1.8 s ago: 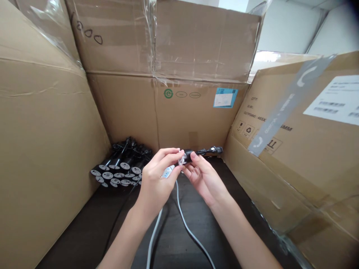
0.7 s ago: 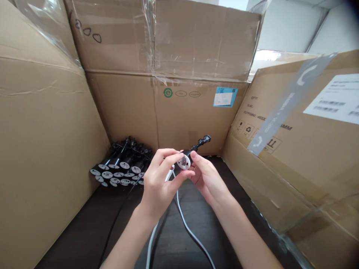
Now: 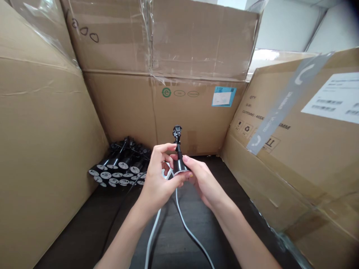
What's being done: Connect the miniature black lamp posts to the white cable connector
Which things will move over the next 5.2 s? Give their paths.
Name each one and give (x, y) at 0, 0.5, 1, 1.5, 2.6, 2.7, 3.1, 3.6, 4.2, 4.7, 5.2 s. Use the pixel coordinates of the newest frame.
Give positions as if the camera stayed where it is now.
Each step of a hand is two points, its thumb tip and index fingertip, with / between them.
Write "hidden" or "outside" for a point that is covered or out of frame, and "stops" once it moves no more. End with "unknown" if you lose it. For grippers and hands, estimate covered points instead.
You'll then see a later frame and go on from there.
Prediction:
black three-lantern miniature lamp post: (179, 152) (174, 148) (174, 147) (176, 144) (180, 146) (181, 146) (181, 144) (183, 145) (182, 146) (184, 147) (182, 151)
left hand: (190, 172)/(176, 148) (183, 166)/(181, 149) (177, 159)/(180, 144) (173, 166)/(179, 148) (179, 165)/(181, 152) (179, 165)/(182, 153) (180, 165)/(181, 152) (177, 165)/(181, 151) (177, 162)/(180, 148) (179, 165)/(184, 155) (183, 168)/(183, 160)
right hand: (183, 156)/(171, 161) (187, 154)/(178, 154) (190, 157)/(184, 146) (184, 164)/(178, 146) (186, 165)/(183, 149) (186, 165)/(183, 150) (187, 163)/(183, 150) (189, 163)/(182, 152) (190, 161)/(181, 147) (186, 167)/(181, 159) (183, 172)/(181, 162)

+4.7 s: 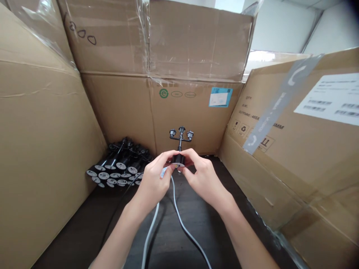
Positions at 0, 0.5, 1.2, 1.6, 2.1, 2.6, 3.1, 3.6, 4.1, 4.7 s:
black three-lantern miniature lamp post: (180, 147) (178, 151) (177, 151) (180, 147) (170, 149) (167, 153) (180, 163) (180, 166) (195, 156) (186, 160)
left hand: (175, 165)/(180, 155) (179, 168)/(179, 160) (183, 173)/(177, 167) (182, 172)/(176, 159) (170, 155)/(174, 147) (171, 157)/(174, 157) (174, 160)/(173, 162) (173, 161)/(169, 173) (174, 159)/(172, 151) (199, 183)/(195, 171)
right hand: (182, 167)/(177, 159) (179, 172)/(177, 162) (184, 173)/(186, 172) (183, 171)/(182, 164) (182, 173)/(174, 168) (180, 169)/(175, 162) (179, 160)/(177, 157) (178, 162)/(178, 160) (194, 146)/(191, 149) (187, 149)/(182, 154)

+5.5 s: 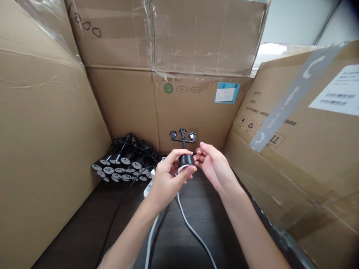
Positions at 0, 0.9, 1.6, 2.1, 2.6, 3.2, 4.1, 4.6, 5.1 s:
black three-lantern miniature lamp post: (184, 149) (181, 149) (183, 151) (182, 153) (184, 153) (184, 155) (184, 149) (157, 141) (101, 146)
left hand: (195, 167)/(192, 155) (193, 168)/(192, 151) (181, 158)/(186, 149) (183, 157)/(189, 147) (180, 154)/(184, 146) (191, 164)/(192, 154) (181, 162)/(186, 153) (152, 154)/(153, 144) (97, 155)/(95, 146)
right hand: (201, 142)/(201, 148) (190, 160)/(186, 157) (191, 157)/(183, 148) (189, 159)/(185, 155) (187, 159)/(181, 150) (191, 157)/(183, 150) (181, 163)/(175, 159) (179, 171)/(173, 156) (181, 164)/(176, 154)

